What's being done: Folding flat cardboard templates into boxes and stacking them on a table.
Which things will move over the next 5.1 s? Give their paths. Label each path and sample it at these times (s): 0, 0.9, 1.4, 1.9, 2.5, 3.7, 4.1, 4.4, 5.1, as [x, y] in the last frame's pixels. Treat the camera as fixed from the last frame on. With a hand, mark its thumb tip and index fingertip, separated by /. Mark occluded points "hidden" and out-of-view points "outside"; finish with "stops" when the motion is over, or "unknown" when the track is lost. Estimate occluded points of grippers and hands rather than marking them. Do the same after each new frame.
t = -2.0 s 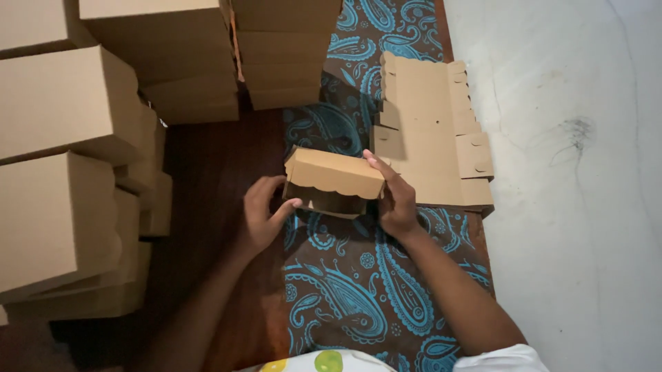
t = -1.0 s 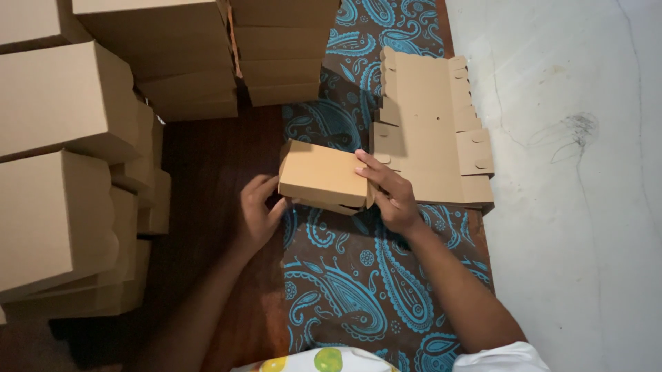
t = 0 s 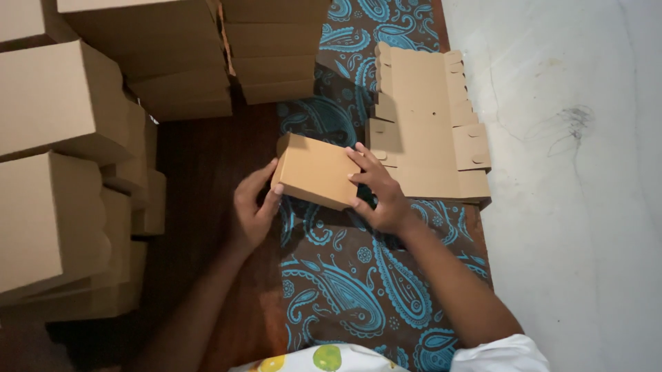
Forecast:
small folded cardboard box: [318, 173] [319, 172] [311, 175] [312, 175] [310, 176] [301, 167] [331, 152] [353, 5] outside
left hand: [280, 186]/[276, 158] [275, 184]/[286, 156] [289, 180]/[277, 142] [283, 180]/[281, 154] [271, 185]/[265, 150] [271, 184]/[258, 146] [271, 184]/[272, 155] [276, 188]/[287, 171] [272, 184]/[288, 173]
right hand: [349, 200]/[347, 178] [337, 205]/[340, 159] [335, 212]/[338, 160] [336, 211]/[342, 161] [335, 214]/[336, 167] [341, 193]/[342, 154] [379, 183]/[381, 135] [419, 38]/outside outside

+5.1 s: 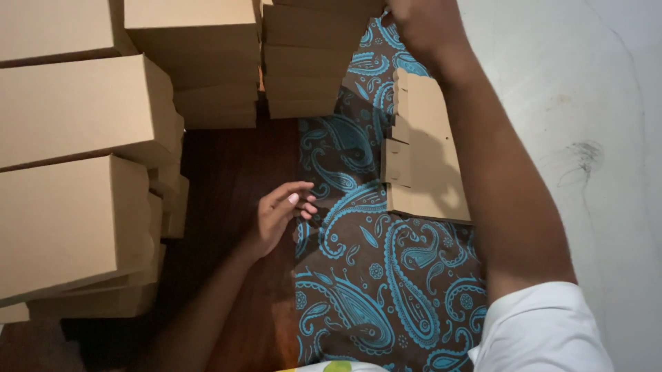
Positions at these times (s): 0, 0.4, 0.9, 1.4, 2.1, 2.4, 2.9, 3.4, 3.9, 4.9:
flat cardboard box template with two holes: [426, 147] [426, 147] [426, 147] [426, 147] [452, 148] [461, 137] [451, 140] [459, 146] [482, 142] [467, 148]
left hand: [297, 197]/[312, 187] [297, 196]/[312, 187] [298, 196]/[313, 188] [300, 196]/[313, 188] [304, 200]/[315, 191] [303, 200]/[314, 191] [305, 201]/[315, 192] [420, 247]/[422, 215] [413, 246]/[415, 210] [414, 220]/[410, 195]
right hand: [391, 4]/[387, 13] outside/[397, 7] [403, 196]/[400, 130] [415, 211]/[416, 185] [485, 171]/[484, 176] [495, 167]/[486, 161] [437, 182]/[455, 167] [420, 200]/[454, 166] [498, 180]/[526, 166] [440, 191]/[440, 179]

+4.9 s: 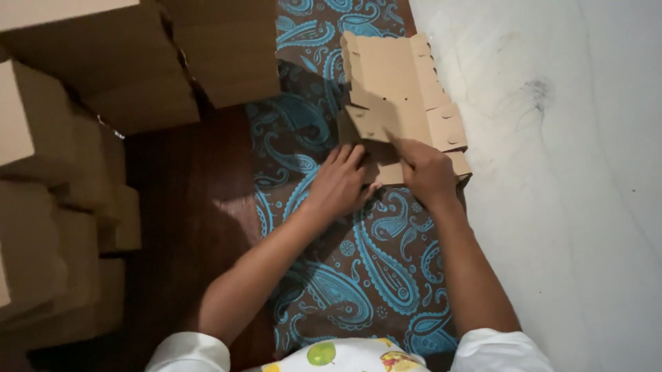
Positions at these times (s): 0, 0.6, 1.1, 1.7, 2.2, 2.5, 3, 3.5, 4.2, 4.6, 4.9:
flat cardboard box template with two holes: [398, 105] [400, 101] [399, 101] [478, 66] [392, 166] [286, 237] [288, 231] [282, 227] [275, 226] [272, 230] [266, 232]
left hand: [374, 190]/[367, 165] [371, 155]/[359, 129] [365, 155]/[358, 133] [363, 158]/[356, 131] [291, 117]/[317, 119] [242, 161]/[223, 122] [231, 159]/[221, 148] [272, 169]/[258, 149] [241, 162]/[241, 158] [278, 180]/[270, 147] [281, 178]/[266, 147]
right hand: [396, 155]/[392, 143] [401, 152]/[399, 141] [400, 165]/[386, 148] [477, 145]/[486, 142] [406, 242]/[407, 195] [308, 309]/[277, 289] [312, 170]/[301, 139] [317, 136]/[310, 121] [306, 148]/[299, 146] [291, 162]/[282, 145] [289, 171]/[280, 146]

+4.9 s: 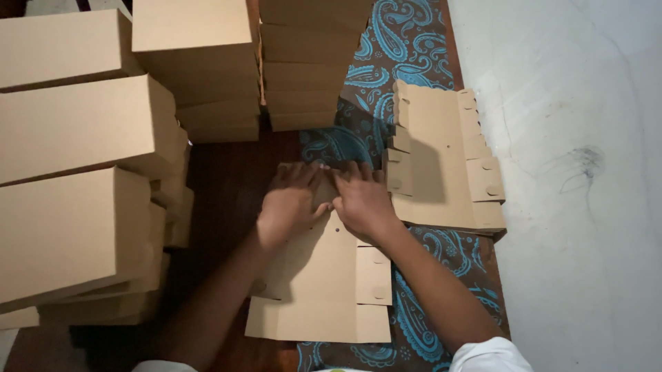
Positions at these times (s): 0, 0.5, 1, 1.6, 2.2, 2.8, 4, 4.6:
flat cardboard box template with two holes: [321, 254] [323, 253] [323, 253] [324, 253] [325, 224] [325, 236] [325, 234] [326, 222]
left hand: [332, 205]/[321, 175] [318, 208]/[297, 179] [317, 216]/[307, 207] [322, 240]/[322, 222] [330, 230]/[326, 228] [322, 236]/[331, 205] [326, 202]/[308, 179] [329, 303]/[329, 274]
right hand: [340, 200]/[333, 176] [365, 191]/[370, 188] [362, 193]/[367, 181] [353, 186]/[365, 173] [376, 161]/[363, 153] [350, 259]/[347, 252] [364, 212]/[362, 194] [354, 218]/[346, 202]

